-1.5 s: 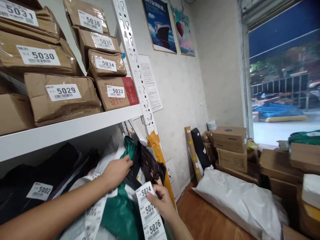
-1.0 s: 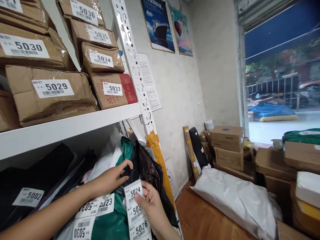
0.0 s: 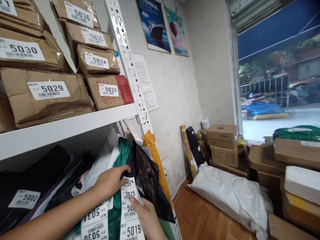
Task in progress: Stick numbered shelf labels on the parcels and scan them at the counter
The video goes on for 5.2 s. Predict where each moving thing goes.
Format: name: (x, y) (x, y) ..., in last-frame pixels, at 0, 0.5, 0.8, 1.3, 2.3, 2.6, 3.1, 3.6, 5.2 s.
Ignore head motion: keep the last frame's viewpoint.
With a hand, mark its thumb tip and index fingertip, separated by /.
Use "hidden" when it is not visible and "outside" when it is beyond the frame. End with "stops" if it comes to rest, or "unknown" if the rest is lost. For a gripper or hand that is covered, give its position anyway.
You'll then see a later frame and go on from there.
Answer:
strip of numbered labels: (131, 211) (156, 225) (148, 206) (136, 209) (170, 219) (151, 208) (146, 208) (162, 213) (161, 235)
dark brown plastic mailer bag: (146, 175) (147, 175) (143, 161) (139, 161) (139, 200) (137, 184) stops
black plastic mailer bag: (162, 200) (162, 200) (162, 200) (162, 200) (150, 180) (147, 162) (148, 168) (145, 182) (136, 196)
left hand: (125, 177)/(128, 175) (133, 171)/(135, 179) (123, 175)/(127, 185) (133, 170)/(130, 172) (136, 177)/(136, 184) (142, 168)/(141, 173) (141, 169)/(140, 171) (145, 163)/(140, 160) (129, 181)/(123, 187)
right hand: (131, 198)/(128, 205) (161, 222)/(158, 213) (147, 176)/(144, 177) (137, 173)/(140, 185) (166, 202)/(162, 202) (149, 178)/(146, 182) (145, 177)/(145, 186) (159, 197)/(162, 192) (149, 231)/(150, 191)

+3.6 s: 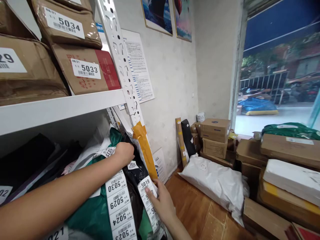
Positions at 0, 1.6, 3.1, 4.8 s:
strip of numbered labels: (150, 203) (147, 223) (153, 238) outside
black plastic mailer bag: (134, 175) (124, 189) (144, 177) (144, 177)
left hand: (135, 155)/(130, 152) (117, 173)/(111, 178) outside (122, 233)/(123, 225)
right hand: (147, 189)/(151, 183) (135, 220)/(139, 182) (143, 233)/(154, 232) (140, 227)/(146, 227)

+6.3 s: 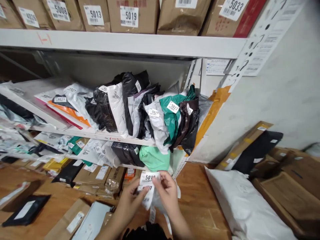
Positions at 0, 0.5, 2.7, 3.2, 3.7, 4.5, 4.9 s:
strip of numbered labels: (147, 189) (111, 217) outside outside outside outside outside
left hand: (147, 186)/(149, 181) (110, 209)/(114, 206) unknown
right hand: (155, 178)/(154, 174) (113, 206)/(117, 202) (100, 227)/(100, 205) unknown

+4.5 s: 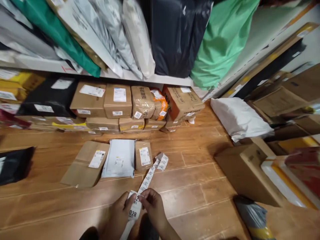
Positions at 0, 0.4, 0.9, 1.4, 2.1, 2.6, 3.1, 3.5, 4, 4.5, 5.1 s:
strip of numbered labels: (133, 208) (134, 189) (125, 190) (123, 197) (105, 206) (119, 196) (117, 193) (112, 201) (112, 202) (112, 202) (111, 194)
white label 5024: hidden hidden hidden hidden hidden hidden (116, 197) (110, 204) hidden hidden (110, 194)
left hand: (135, 194)/(134, 202) (137, 182)/(137, 185) (130, 186)/(133, 184) (130, 189)/(127, 194) (114, 194)/(110, 200) (120, 183)/(122, 186) (117, 181)/(120, 182) (115, 185)/(113, 193) unknown
right hand: (138, 196)/(141, 199) (138, 180)/(141, 181) (133, 176)/(134, 177) (132, 184)/(134, 185) (145, 171)/(147, 173) (119, 184)/(120, 182) (120, 179)/(121, 179) (120, 185)/(121, 187) (123, 177)/(123, 180) (123, 174)/(122, 168) (114, 185)/(113, 181)

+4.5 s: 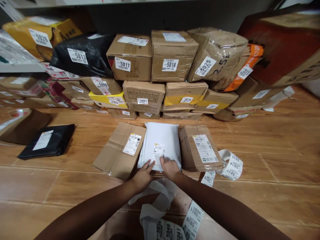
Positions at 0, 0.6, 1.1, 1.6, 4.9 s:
strip of numbered labels: (155, 210) (153, 199) (150, 194) (136, 206) hidden
white label 5024: hidden (153, 199) (150, 189) (135, 203) hidden
white label 5025: hidden hidden (149, 203) (133, 220) hidden
left hand: (152, 180)/(154, 178) (149, 177)/(149, 179) (152, 175)/(151, 177) (138, 186)/(134, 195) unknown
right hand: (162, 170)/(160, 161) (159, 185)/(154, 177) (152, 175)/(156, 178) (140, 189)/(142, 191) unknown

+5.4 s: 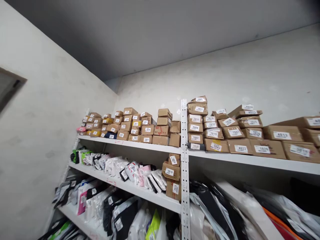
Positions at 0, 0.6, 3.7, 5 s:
strip of numbered labels: hidden (149, 164) (153, 166) (143, 159)
white label 5024: hidden (158, 146) (161, 140) (161, 140)
white label 5025: hidden (146, 157) (154, 151) (156, 132)

